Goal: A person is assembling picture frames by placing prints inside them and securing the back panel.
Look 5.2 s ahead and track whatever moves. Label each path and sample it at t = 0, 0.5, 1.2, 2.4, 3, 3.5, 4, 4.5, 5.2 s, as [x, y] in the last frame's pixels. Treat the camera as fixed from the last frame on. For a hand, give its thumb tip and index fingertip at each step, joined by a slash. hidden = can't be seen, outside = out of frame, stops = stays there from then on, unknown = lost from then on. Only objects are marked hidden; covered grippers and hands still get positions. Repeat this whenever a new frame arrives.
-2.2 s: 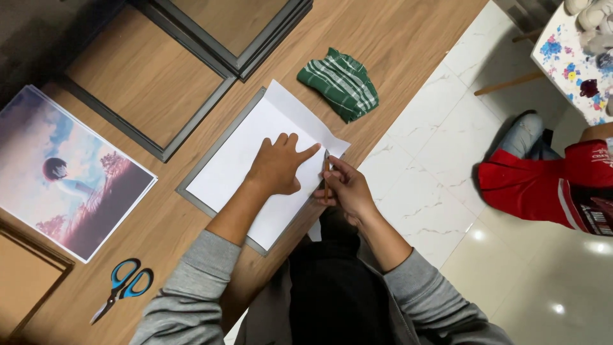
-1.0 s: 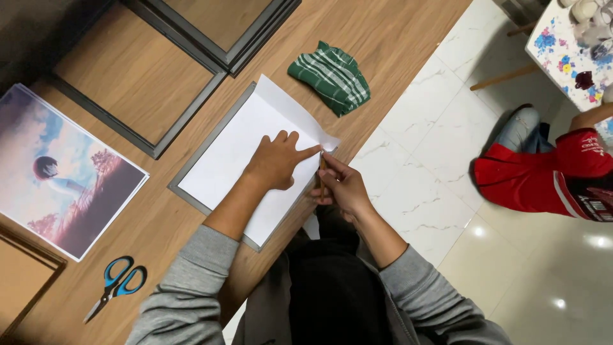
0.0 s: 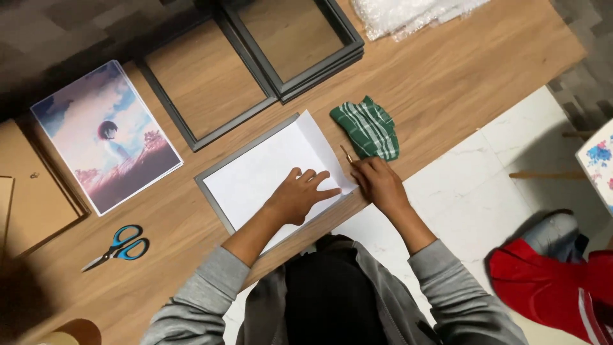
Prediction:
left hand: [297, 212]/[336, 191] [325, 194]/[331, 182] [330, 182]/[308, 143] [319, 164]/[300, 127] [316, 165]/[306, 130] [320, 166]/[313, 137] [323, 162]/[311, 136] [320, 166]/[310, 137] [318, 167]/[305, 134]
right hand: [355, 173]/[354, 166] [343, 153]/[330, 138] [344, 177]/[310, 132] [339, 191]/[299, 133] [329, 209]/[320, 180] [342, 192]/[332, 180] [346, 195]/[335, 178] [336, 211]/[325, 186] [319, 222]/[322, 187]

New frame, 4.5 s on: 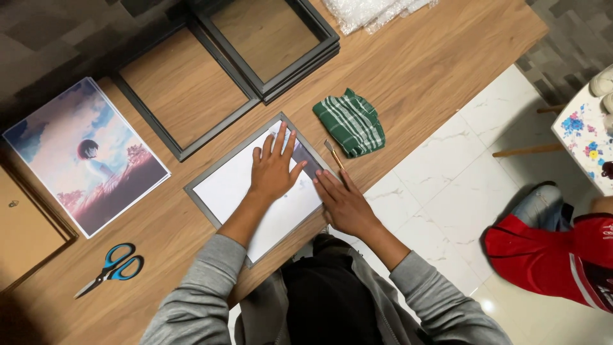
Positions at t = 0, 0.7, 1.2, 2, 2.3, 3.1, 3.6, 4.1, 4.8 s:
left hand: [306, 162]/[293, 135] [303, 163]/[287, 132] [301, 162]/[287, 131] [307, 159]/[285, 133] [307, 159]/[284, 131] [294, 161]/[299, 148] [291, 171]/[294, 140] stops
right hand: [327, 205]/[313, 181] [310, 218]/[310, 183] [311, 217]/[309, 183] [301, 208]/[308, 174] [300, 203]/[308, 174] [290, 185]/[306, 166] [288, 172]/[306, 152] [291, 164]/[300, 146] [305, 187]/[324, 170]

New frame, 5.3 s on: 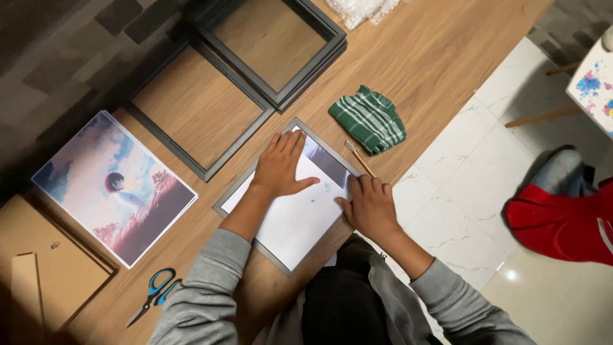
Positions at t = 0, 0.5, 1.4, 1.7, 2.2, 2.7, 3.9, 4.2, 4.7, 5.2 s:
left hand: [318, 182]/[303, 139] [319, 183]/[302, 138] [312, 187]/[298, 141] [313, 189]/[297, 140] [335, 179]/[310, 151] [338, 183]/[311, 150] [327, 188]/[323, 187] [343, 217]/[335, 212] [336, 215]/[330, 215] [329, 230]/[325, 229]
right hand: [339, 202]/[351, 178] [333, 165]/[324, 153] [335, 162]/[335, 158] [356, 181]/[360, 176] [362, 182]/[358, 181] [365, 188]/[358, 182] [357, 189]/[357, 183] stops

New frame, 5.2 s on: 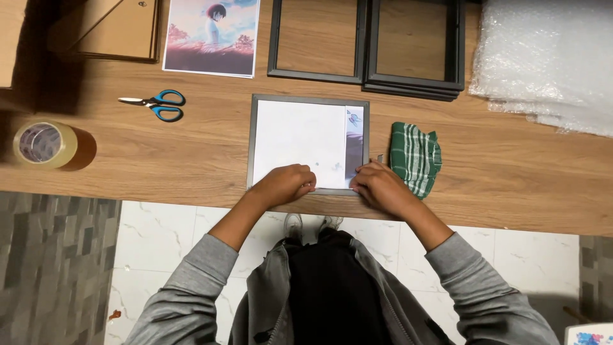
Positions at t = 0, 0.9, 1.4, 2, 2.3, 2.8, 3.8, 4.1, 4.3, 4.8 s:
left hand: [309, 192]/[307, 189] [308, 187]/[310, 184] [292, 191]/[291, 190] [287, 199]/[285, 189] [289, 198]/[283, 184] [294, 153]/[270, 110] [288, 169]/[276, 114] [268, 168]/[270, 117] [266, 170]/[267, 121] [264, 168]/[265, 120]
right hand: [355, 190]/[357, 189] [348, 189]/[351, 188] [345, 190]/[347, 188] [340, 194]/[338, 191] [342, 194]/[320, 187] [347, 196]/[322, 189] [305, 199]/[299, 190] [296, 193]/[295, 190] [291, 193]/[294, 189] [273, 193]/[274, 188]

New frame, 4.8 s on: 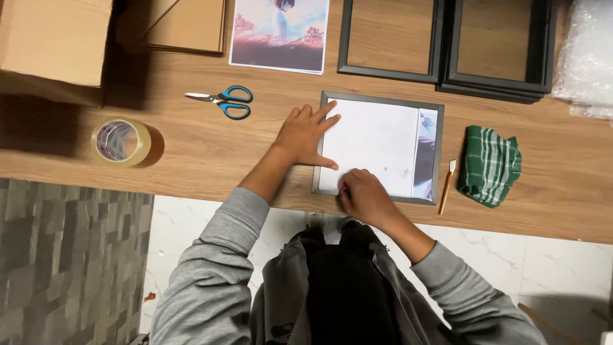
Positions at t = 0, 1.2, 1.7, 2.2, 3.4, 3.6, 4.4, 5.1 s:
left hand: [337, 171]/[338, 119] [334, 172]/[339, 171] [334, 191]/[340, 173] [343, 188]/[343, 172] [359, 188]/[364, 181] [361, 187]/[374, 186] [360, 182]/[389, 190] [358, 180]/[388, 192]
right hand: [342, 196]/[343, 191] [346, 191]/[347, 191] [365, 195]/[364, 192] [366, 192]/[367, 187] [391, 195]/[394, 190] [406, 197]/[408, 192] [418, 197]/[420, 194] [427, 197]/[426, 194]

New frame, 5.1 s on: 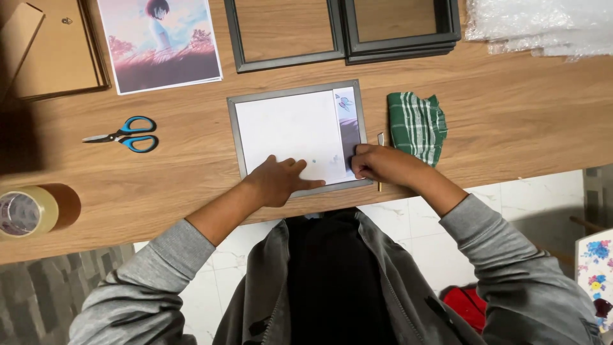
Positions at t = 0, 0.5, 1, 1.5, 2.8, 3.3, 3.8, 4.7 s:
left hand: [284, 184]/[320, 185] [297, 180]/[330, 182] [296, 186]/[340, 180] [305, 184]/[337, 182] [334, 201]/[335, 186] [321, 198]/[311, 188] [298, 200]/[282, 190] [325, 201]/[315, 189]
right hand: [361, 179]/[359, 176] [363, 179]/[362, 177] [361, 175]/[358, 180] [361, 177]/[360, 176] [340, 185]/[342, 177] [339, 185]/[345, 178] [338, 185]/[345, 178] [326, 189]/[344, 180]

